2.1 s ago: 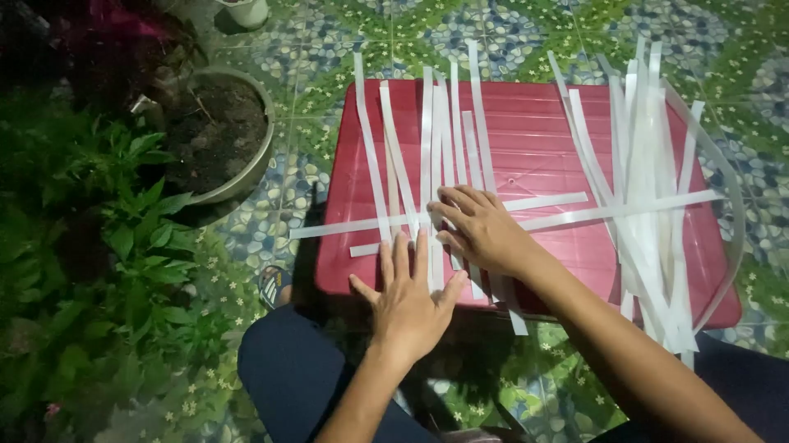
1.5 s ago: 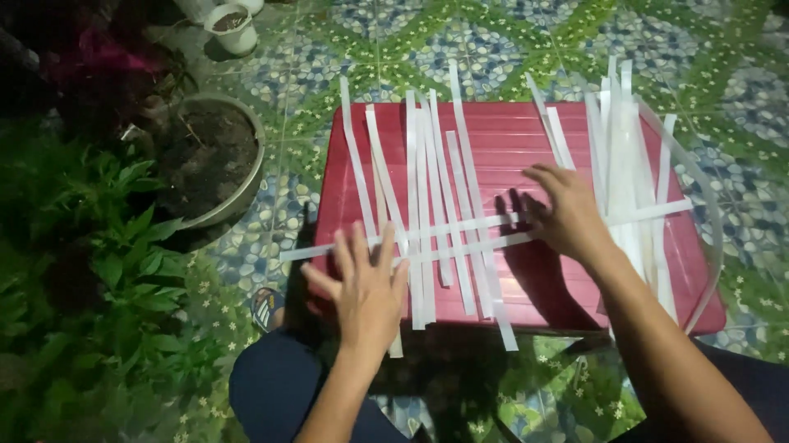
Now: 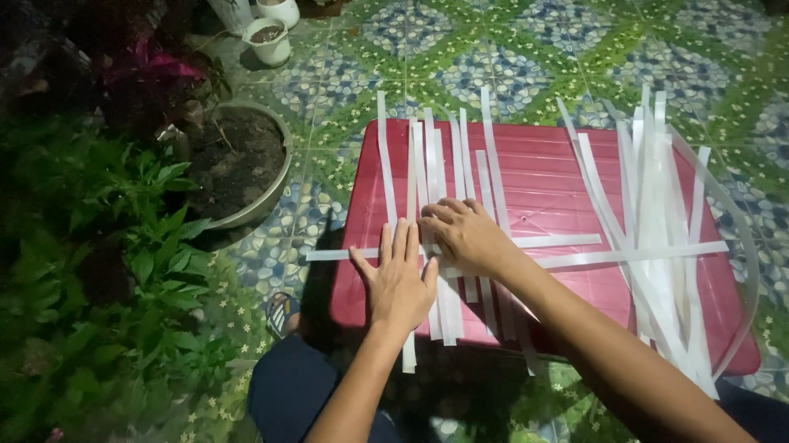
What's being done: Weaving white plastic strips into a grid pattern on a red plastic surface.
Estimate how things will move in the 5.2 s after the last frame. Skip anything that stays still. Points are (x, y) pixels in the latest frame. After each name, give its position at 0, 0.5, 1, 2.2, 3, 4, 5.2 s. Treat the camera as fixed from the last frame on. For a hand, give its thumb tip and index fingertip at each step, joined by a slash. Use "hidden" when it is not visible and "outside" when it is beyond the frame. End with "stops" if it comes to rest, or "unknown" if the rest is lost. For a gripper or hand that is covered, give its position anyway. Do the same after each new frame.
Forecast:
right hand: (435, 238)/(420, 224) (430, 256)/(412, 215) (429, 257)/(408, 201) (501, 221)/(491, 187) (475, 229)/(459, 212) (464, 295)/(457, 240) (529, 255)/(528, 210)

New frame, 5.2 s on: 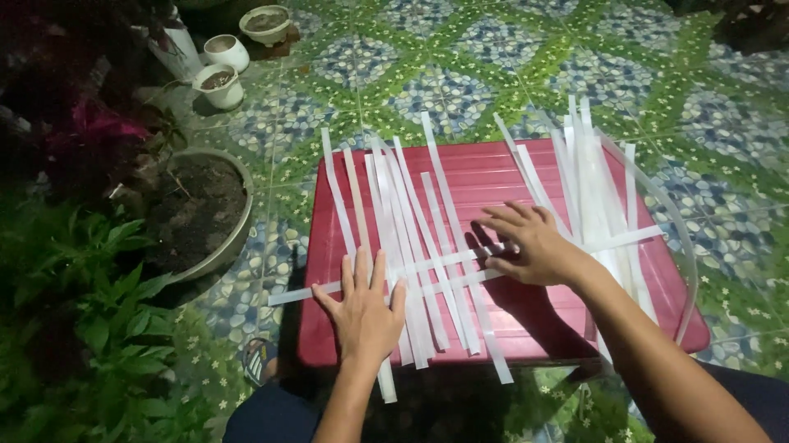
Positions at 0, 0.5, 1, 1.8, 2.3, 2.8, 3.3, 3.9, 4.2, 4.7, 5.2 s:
long white plastic strip: (561, 234) (561, 234) (576, 250) (632, 219) outside (604, 301) (611, 372) (619, 372) (613, 370) (607, 349) (609, 276)
left hand: (400, 284)/(382, 254) (402, 282)/(380, 250) (401, 282)/(379, 249) (402, 281)/(380, 250) (401, 282)/(379, 250) (396, 279)/(379, 247) (434, 267)/(418, 222) (464, 264)/(470, 236) (465, 269)/(456, 242) (456, 263)/(446, 233) (446, 253)/(436, 229)
right hand: (484, 267)/(478, 223) (470, 277)/(462, 225) (559, 224)/(556, 225) (624, 190)/(620, 184) outside (593, 291)/(580, 270) (598, 365)/(587, 343) (611, 364)/(598, 340) (605, 361)/(590, 338) (590, 347)/(585, 313) (556, 262)/(546, 245)

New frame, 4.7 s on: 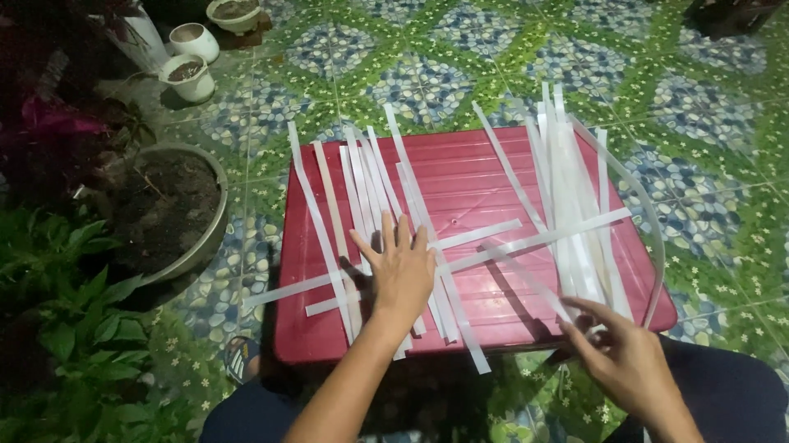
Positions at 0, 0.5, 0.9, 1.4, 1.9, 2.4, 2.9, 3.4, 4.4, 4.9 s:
long white plastic strip: (581, 333) (583, 262) (548, 240) (559, 240) (565, 239) (508, 230) (490, 221) (498, 217) (535, 210) (550, 199)
long white plastic strip: (430, 234) (430, 234) (430, 234) (430, 234) (428, 234) (427, 233) (434, 235) (452, 233) stops
left hand: (434, 253)/(424, 223) (425, 244)/(414, 220) (401, 207)/(402, 179) (390, 194)/(398, 176) (392, 191)/(399, 175) (393, 195)/(400, 151) (394, 200)/(411, 156) (409, 196)/(411, 173) (420, 195)/(403, 175) (418, 195)/(403, 175)
right hand: (565, 332)/(561, 298) (532, 249)/(523, 232) (487, 220)/(482, 208) (491, 218)/(487, 206) (498, 217)/(494, 205) (462, 220)/(474, 204) (432, 224)/(449, 216) (445, 217)/(463, 201) (474, 199)/(466, 186) (484, 195)/(473, 182)

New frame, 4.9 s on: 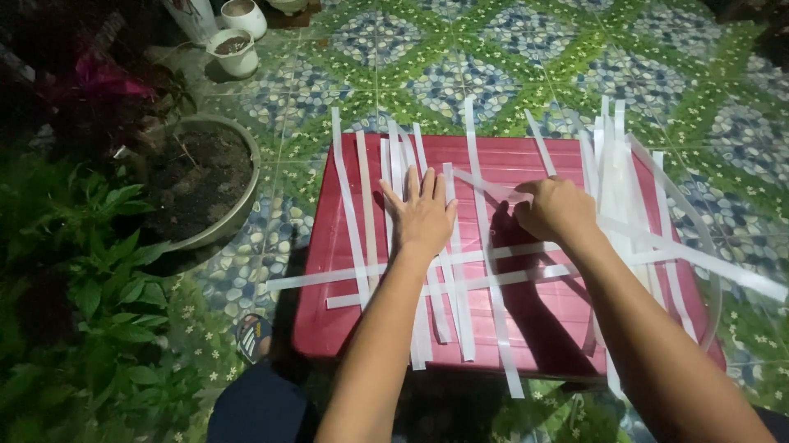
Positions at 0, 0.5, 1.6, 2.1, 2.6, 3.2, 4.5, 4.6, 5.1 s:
long white plastic strip: (598, 223) (578, 225) (561, 223) (561, 226) (566, 233) (558, 240) (555, 234) stops
left hand: (455, 200)/(441, 177) (440, 199)/(435, 170) (412, 205)/(430, 178) (405, 193)/(411, 155) (409, 190)/(407, 177) (408, 193)/(415, 176) (425, 199)/(408, 192) (425, 195)/(407, 190) (405, 204)/(403, 187)
right hand: (525, 209)/(514, 194) (521, 214)/(502, 204) (525, 226)/(504, 222) (517, 228)/(492, 217) (512, 226)/(492, 216) (506, 226)/(491, 216) (450, 225)/(438, 218) stops

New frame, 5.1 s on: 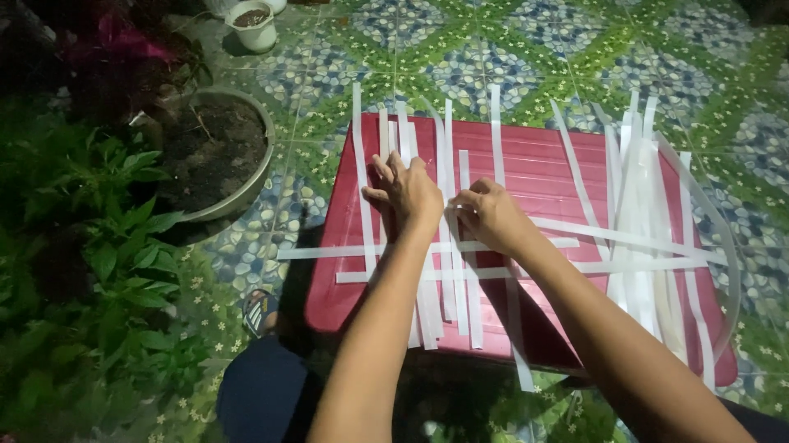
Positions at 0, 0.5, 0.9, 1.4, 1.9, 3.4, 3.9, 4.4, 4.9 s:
long white plastic strip: (576, 229) (577, 228) (576, 227) (572, 220) (566, 219) (548, 205) stops
left hand: (423, 188)/(422, 171) (436, 182)/(443, 173) (418, 187)/(431, 170) (409, 187)/(425, 164) (403, 186)/(412, 142) (408, 188)/(423, 164) (406, 189)/(423, 163) (384, 173)/(390, 139) (385, 174)/(394, 151)
right hand: (462, 213)/(457, 205) (454, 218)/(453, 205) (455, 218)/(452, 210) (448, 221)/(447, 212) (454, 215)/(444, 207) (533, 205)/(527, 201) (536, 210)/(526, 205) (533, 215)/(528, 211) (530, 216)/(524, 208)

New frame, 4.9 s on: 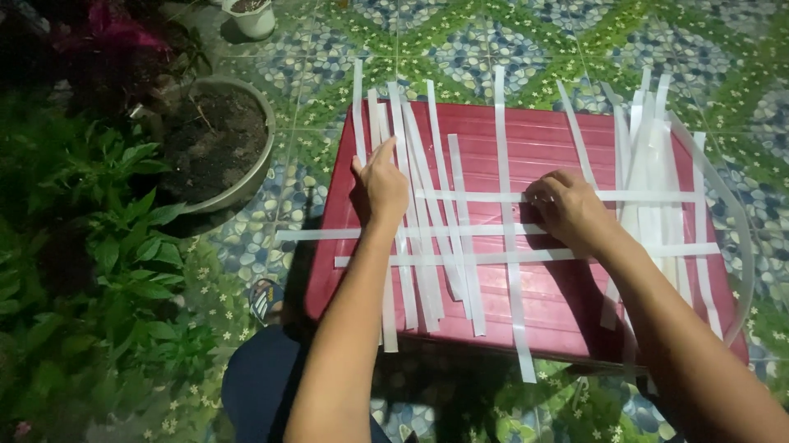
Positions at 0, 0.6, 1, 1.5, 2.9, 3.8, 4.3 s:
left hand: (386, 163)/(394, 138) (400, 178)/(422, 158) (389, 169)/(405, 146) (400, 164)/(400, 145) (399, 175)/(413, 179) (389, 169)/(390, 160) (386, 176)/(408, 176)
right hand: (535, 203)/(528, 195) (533, 205)/(526, 198) (531, 203)/(524, 198) (425, 217)/(417, 196) (432, 195)/(426, 190) (622, 203)/(615, 180) (588, 218)/(576, 205)

